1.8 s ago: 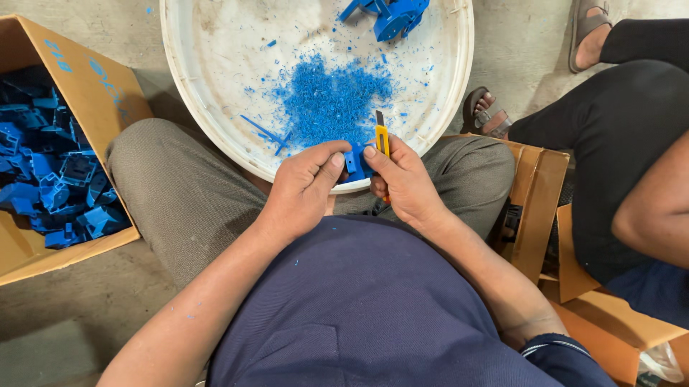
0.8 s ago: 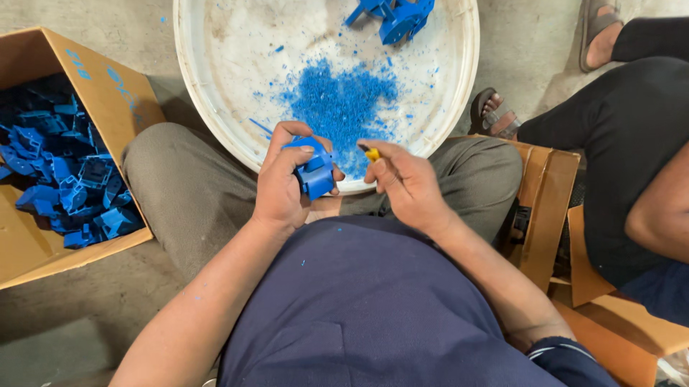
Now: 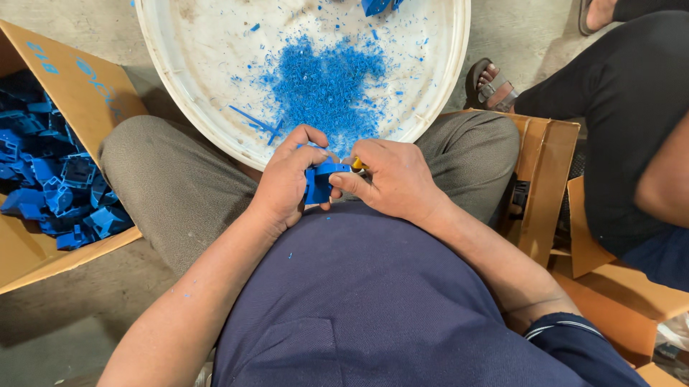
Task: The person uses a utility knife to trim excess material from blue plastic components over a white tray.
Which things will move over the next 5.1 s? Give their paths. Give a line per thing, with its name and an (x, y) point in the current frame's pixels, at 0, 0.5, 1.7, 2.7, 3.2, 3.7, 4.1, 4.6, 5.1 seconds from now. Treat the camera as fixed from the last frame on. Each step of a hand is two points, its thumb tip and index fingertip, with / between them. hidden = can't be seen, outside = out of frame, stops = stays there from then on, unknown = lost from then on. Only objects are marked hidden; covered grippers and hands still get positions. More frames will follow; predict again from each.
yellow utility knife: (357, 164) (359, 166) (361, 150) (416, 87) (414, 5) (400, 90) (393, 131) (370, 132) (339, 144)
blue plastic component: (322, 180) (322, 182) (321, 175) (22, 205) hidden hidden hidden hidden hidden
blue plastic component: (377, 5) (377, 5) (377, 5) (377, 5) (373, 41) (369, 79) (335, 128) (329, 156) (316, 161)
left hand: (323, 152)/(325, 142) (323, 152)/(326, 143) (311, 136)/(321, 145) (61, 228)/(36, 235) (238, 182)/(221, 178) (256, 127)/(273, 126) (341, 132)/(333, 99) (348, 176)/(327, 125) (345, 176)/(321, 131)
right hand: (333, 180)/(357, 167) (334, 181)/(360, 168) (335, 167)/(342, 151) (401, 89)/(397, 89) (372, 3)/outside (377, 99)/(393, 91) (375, 151)/(378, 111) (358, 139)/(351, 125) (333, 143)/(336, 140)

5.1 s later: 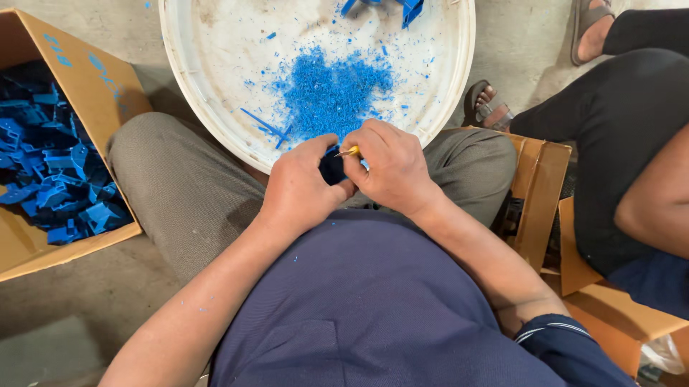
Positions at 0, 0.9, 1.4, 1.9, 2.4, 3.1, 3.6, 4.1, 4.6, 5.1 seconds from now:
yellow utility knife: (353, 152) (365, 149) (358, 161) (355, 165) (351, 173) (354, 175) (357, 174) (358, 173) (365, 153) (360, 154)
left hand: (355, 182)/(335, 138) (329, 115)/(328, 110) (336, 128)/(335, 118) (339, 127)/(336, 119) (338, 125)/(336, 118) (339, 123)/(339, 117) (337, 122)/(336, 115) (328, 117)/(325, 111) (327, 125)/(326, 148) (327, 129)/(324, 149)
right hand: (347, 150)/(351, 148) (327, 197)/(351, 145) (325, 204)/(356, 161) (324, 204)/(352, 162) (320, 198)/(353, 176) (324, 194)/(357, 180) (325, 192)/(363, 179) (333, 181)/(363, 177) (334, 188)/(361, 152) (328, 203)/(360, 156)

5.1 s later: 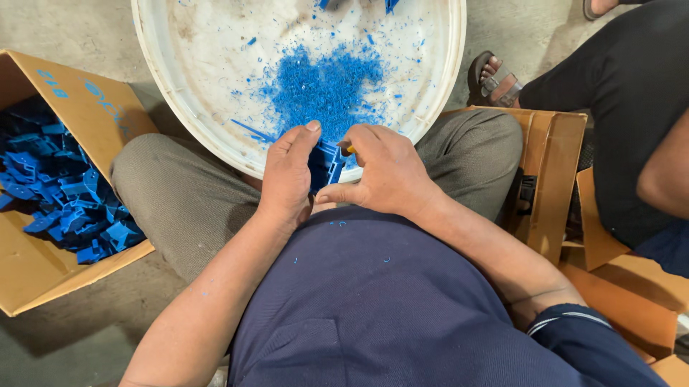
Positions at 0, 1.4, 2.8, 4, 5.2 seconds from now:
yellow utility knife: (349, 149) (349, 165) (346, 155) hidden (342, 159)
left hand: (314, 126)/(313, 148) (322, 125)/(318, 150) (310, 121)/(308, 132) (310, 113)/(308, 141) (312, 114)/(309, 141)
right hand: (321, 204)/(350, 151) (329, 176)/(358, 177) (341, 155)/(340, 161) (334, 169)/(336, 164) (337, 166)/(339, 152)

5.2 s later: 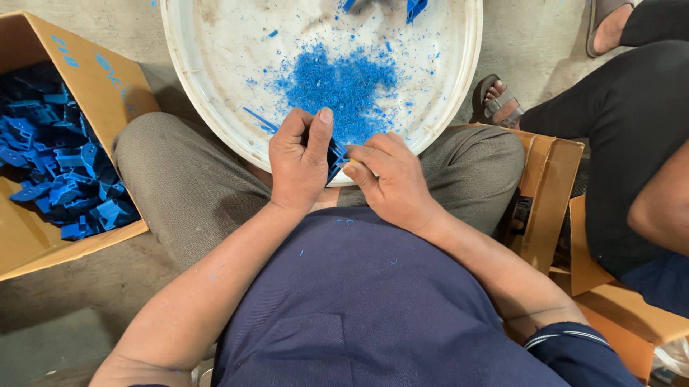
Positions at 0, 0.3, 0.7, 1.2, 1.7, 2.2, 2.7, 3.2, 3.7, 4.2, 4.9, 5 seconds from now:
yellow utility knife: (351, 161) (369, 145) (371, 141) (376, 140) (362, 143) (358, 144) (357, 147) (355, 155) (355, 150) (355, 161) (358, 154) (364, 145)
blue plastic component: (335, 159) (332, 159) (334, 153) (341, 150) (339, 151) (338, 149) (337, 149) (339, 145) (337, 140) (339, 138) (336, 134) (336, 128)
left hand: (328, 114)/(319, 141) (319, 107)/(317, 133) (337, 118)/(331, 131) (340, 107)/(333, 130) (342, 114)/(336, 132) (343, 112)/(337, 129) (343, 108)/(337, 127) (343, 106)/(335, 123) (338, 100)/(330, 123) (339, 99)/(331, 123) (320, 95)/(321, 115) (312, 95)/(319, 109)
right hand: (346, 167)/(348, 154) (372, 143)/(358, 139) (372, 145)/(360, 133) (343, 180)/(365, 131) (331, 181)/(357, 144) (327, 183)/(356, 146) (326, 183)/(360, 148) (326, 175)/(361, 158) (326, 171)/(357, 153) (327, 170)/(360, 163) (327, 164)/(359, 158) (330, 160)/(364, 153)

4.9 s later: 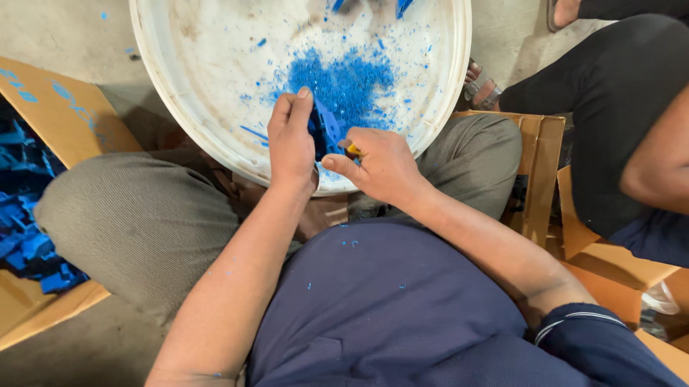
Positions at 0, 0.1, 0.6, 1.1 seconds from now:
yellow utility knife: (352, 151) (357, 140) stops
right hand: (323, 165)/(352, 154) (326, 160)/(356, 148) (329, 143)/(360, 152) (328, 155)/(353, 138)

